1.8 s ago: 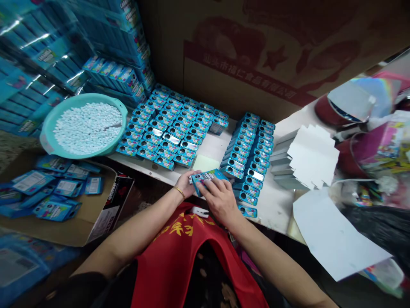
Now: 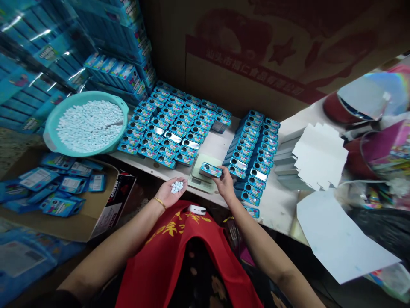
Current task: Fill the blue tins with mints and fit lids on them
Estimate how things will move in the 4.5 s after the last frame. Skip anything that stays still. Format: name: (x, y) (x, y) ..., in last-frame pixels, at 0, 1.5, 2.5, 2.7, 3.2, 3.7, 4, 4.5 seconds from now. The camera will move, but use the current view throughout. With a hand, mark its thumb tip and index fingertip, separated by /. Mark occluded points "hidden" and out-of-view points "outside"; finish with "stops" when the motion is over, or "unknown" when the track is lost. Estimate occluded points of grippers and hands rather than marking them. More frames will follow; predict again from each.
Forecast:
blue mint tin: (211, 170) (211, 171) (211, 171) (211, 171) (217, 142) (204, 144) (209, 153) (212, 151)
handful of white mints: (177, 187) (180, 196) (184, 205) (181, 202) (164, 198) (187, 168) (196, 162) (200, 160)
left hand: (178, 179)/(181, 177) (183, 188)/(189, 187) (188, 195)/(193, 198) (186, 194)/(189, 196) (167, 189)/(170, 189) (187, 157)/(193, 160) (198, 150)/(200, 154) (206, 153)/(205, 151)
right hand: (215, 176)/(218, 167) (219, 178)/(215, 175) (203, 201)/(199, 195) (215, 184)/(218, 171) (218, 147)/(219, 138) (213, 152)/(208, 139) (216, 160)/(211, 148) (220, 156)/(215, 146)

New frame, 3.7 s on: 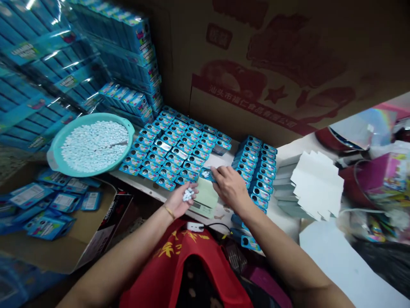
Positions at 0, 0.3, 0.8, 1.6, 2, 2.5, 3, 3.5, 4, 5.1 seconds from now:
blue mint tin: (208, 174) (212, 183) (214, 179) (221, 154) stops
blue mint tin: (238, 198) (238, 198) (238, 198) (238, 198) (238, 198) (232, 198) (209, 199) (211, 198) (211, 198) (207, 203)
handful of white mints: (188, 195) (198, 188) (202, 188) (194, 184) (180, 215) (171, 222) (171, 224) (165, 219) hidden hidden
left hand: (190, 183)/(195, 186) (200, 177)/(202, 181) (209, 181)/(207, 178) (201, 177)/(200, 174) (187, 207)/(188, 204) (174, 213)/(177, 211) (174, 214)/(177, 213) (166, 209)/(169, 207) (81, 139)/(90, 140) (199, 191)/(205, 195)
right hand: (216, 182)/(211, 169) (219, 190)/(214, 178) (222, 185)/(218, 174) (224, 158)/(224, 150) (234, 196)/(235, 192) (234, 203)/(236, 206) (214, 204)/(213, 200) (221, 206)/(225, 192) (219, 205)/(223, 192) (200, 218)/(191, 210)

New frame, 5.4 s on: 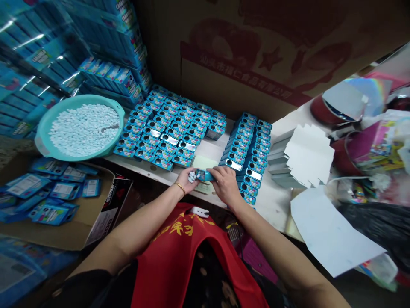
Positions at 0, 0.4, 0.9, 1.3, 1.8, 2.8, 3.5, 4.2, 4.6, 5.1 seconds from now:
handful of white mints: (192, 176) (186, 179) (175, 200) (180, 207) (184, 209) (189, 180) (176, 189) (181, 209) (183, 209) (180, 197)
left hand: (195, 167)/(197, 168) (188, 171)/(191, 171) (178, 193)/(181, 191) (185, 202)/(189, 198) (191, 206)/(196, 198) (190, 171)/(193, 172) (175, 181)/(178, 181) (186, 203)/(191, 198) (189, 204)/(195, 197) (182, 193)/(187, 187)
right hand: (211, 179)/(205, 170) (213, 177)/(216, 170) (210, 202)/(205, 194) (195, 212)/(190, 206) (193, 208)/(189, 204) (210, 189)/(202, 177) (212, 178)/(215, 168) (190, 210)/(185, 202) (193, 205)/(189, 201) (209, 172)/(204, 168)

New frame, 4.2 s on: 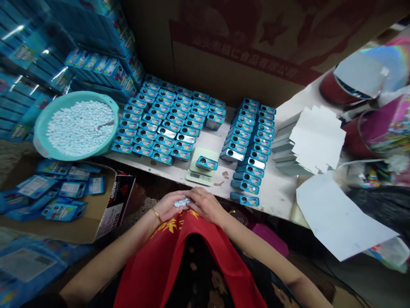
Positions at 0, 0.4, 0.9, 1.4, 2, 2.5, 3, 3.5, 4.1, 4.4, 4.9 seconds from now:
blue mint tin: (207, 163) (207, 163) (207, 163) (207, 163) (207, 163) (207, 163) (204, 163) (212, 124) stops
blue mint tin: (234, 155) (234, 155) (234, 155) (234, 155) (234, 155) (234, 155) (234, 155) (234, 155) (229, 157) (206, 164) (209, 166)
handful of white mints: (181, 203) (183, 202) (179, 191) (167, 192) (176, 194) (176, 200) (177, 195) (168, 193) (173, 193) (174, 192) (169, 192)
left hand: (186, 197)/(191, 191) (189, 197)/(195, 190) (182, 186)/(186, 181) (170, 188)/(173, 181) (178, 189)/(183, 183) (181, 194)/(187, 189) (180, 190)/(183, 185) (170, 187)/(173, 182) (175, 187)/(179, 182) (177, 187)/(180, 182) (171, 184)/(174, 181)
right hand: (190, 203)/(185, 196) (193, 198)/(189, 194) (208, 164)/(203, 160) (233, 168)/(231, 164) (192, 189)/(188, 184) (184, 203)/(184, 202) (205, 171)/(204, 159) (215, 132)/(213, 124) (230, 161)/(229, 163) (208, 169)/(207, 170) (221, 173)/(224, 162)

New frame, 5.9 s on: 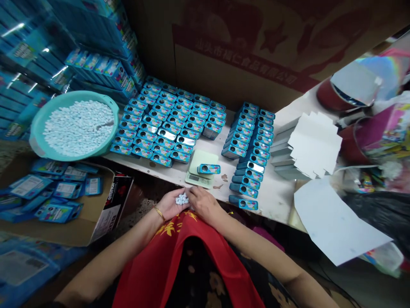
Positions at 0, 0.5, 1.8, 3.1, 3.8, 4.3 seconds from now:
blue mint tin: (209, 169) (210, 169) (210, 164) (207, 166) (210, 134) (210, 134)
blue mint tin: (236, 151) (236, 151) (236, 151) (236, 151) (234, 150) (208, 164)
handful of white mints: (182, 199) (179, 192) (177, 182) (175, 200) (167, 198) (173, 196)
left hand: (186, 190)/(190, 190) (181, 184)/(184, 183) (180, 174)/(182, 174) (177, 195)/(182, 191) (170, 191)/(174, 186) (176, 190)/(180, 186)
right hand: (190, 201)/(185, 196) (212, 174)/(214, 164) (210, 169)/(214, 162) (210, 174)/(213, 161) (228, 150)/(228, 147) (212, 168)/(210, 171)

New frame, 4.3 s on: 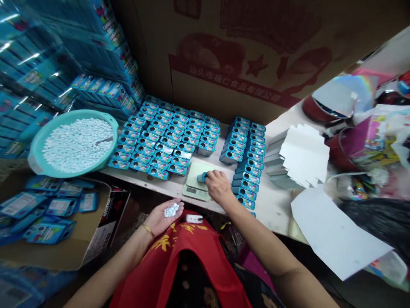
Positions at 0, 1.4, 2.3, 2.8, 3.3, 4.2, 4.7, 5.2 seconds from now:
blue mint tin: (205, 177) (200, 183) (199, 185) (208, 181) (205, 182) (205, 182) (205, 181) (198, 186)
handful of white mints: (171, 210) (172, 204) (181, 192) (185, 187) (173, 211) (167, 215) (170, 206) (182, 191)
left hand: (174, 205)/(178, 200) (174, 194)/(177, 193) (192, 178)/(197, 179) (186, 179)/(188, 180) (174, 202)/(179, 199) (168, 205)/(172, 203) (171, 198)/(175, 196) (183, 182)/(186, 182)
right hand: (209, 181)/(207, 184) (207, 187)/(204, 178) (197, 200)/(187, 192) (213, 187)/(214, 178) (214, 196)/(212, 186) (212, 190)/(216, 178) (207, 189)/(209, 176) (203, 194)/(198, 181)

